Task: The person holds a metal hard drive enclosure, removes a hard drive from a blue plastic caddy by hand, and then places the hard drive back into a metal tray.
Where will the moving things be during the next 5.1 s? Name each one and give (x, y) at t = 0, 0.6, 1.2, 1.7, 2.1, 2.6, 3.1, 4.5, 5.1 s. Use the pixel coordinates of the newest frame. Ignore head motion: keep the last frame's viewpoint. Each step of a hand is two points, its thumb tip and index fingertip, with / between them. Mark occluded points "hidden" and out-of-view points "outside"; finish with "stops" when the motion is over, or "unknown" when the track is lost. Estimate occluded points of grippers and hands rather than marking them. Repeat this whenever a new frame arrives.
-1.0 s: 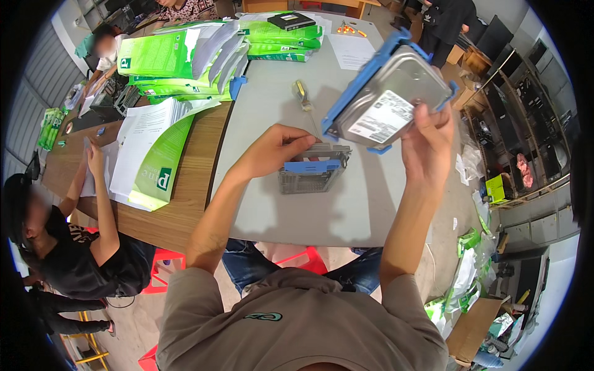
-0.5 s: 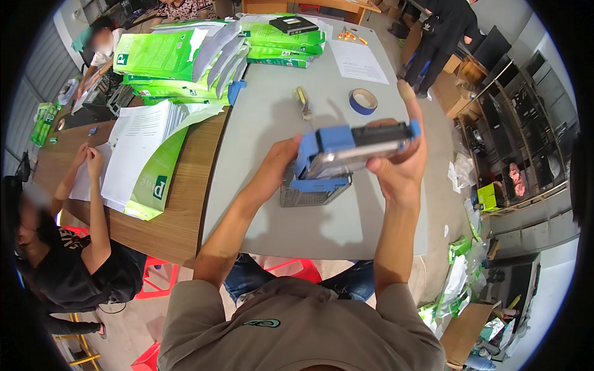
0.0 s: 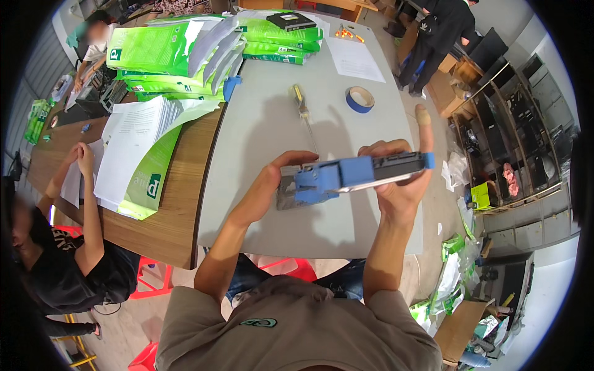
hard drive in blue plastic caddy: (364, 173) (437, 145) (439, 171) (421, 176) (418, 168) (385, 168) (351, 181) (320, 208) (304, 221)
gray metal drive cage with blue latch: (299, 190) (306, 190) (282, 166) (290, 174) (325, 195) (316, 206) (311, 208) (319, 214) (309, 222)
left hand: (275, 162)/(312, 157) (284, 190)/(301, 177) (234, 152)/(257, 135) (315, 182)/(308, 154) (360, 219)/(353, 187) (358, 220)/(358, 200) (334, 243)/(326, 219) (282, 198)/(300, 186) (260, 175)/(281, 163)
right hand: (377, 189)/(416, 109) (462, 171)/(468, 153) (462, 189)/(457, 173) (440, 180)/(424, 169) (451, 182)/(444, 164) (404, 189)/(455, 154) (363, 197)/(425, 144) (367, 201)/(373, 166) (347, 224)/(353, 174)

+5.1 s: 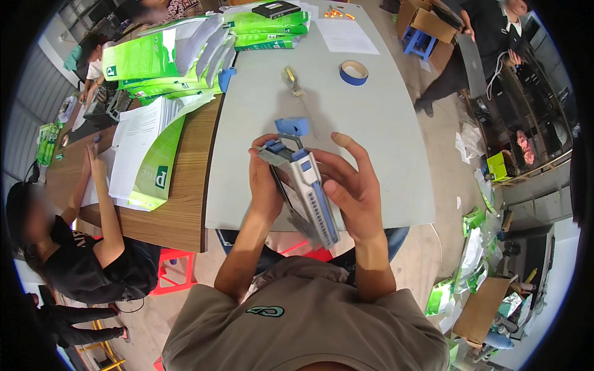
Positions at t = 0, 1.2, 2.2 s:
hard drive in blue plastic caddy: (295, 187) (362, 170) (300, 43)
gray metal drive cage with blue latch: (301, 187) (359, 168) (298, 45)
left hand: (252, 148)/(273, 137) (310, 124)/(321, 126) (284, 114)/(286, 117)
right hand: (331, 182)/(337, 135) (382, 189)/(397, 164) (317, 39)/(330, 27)

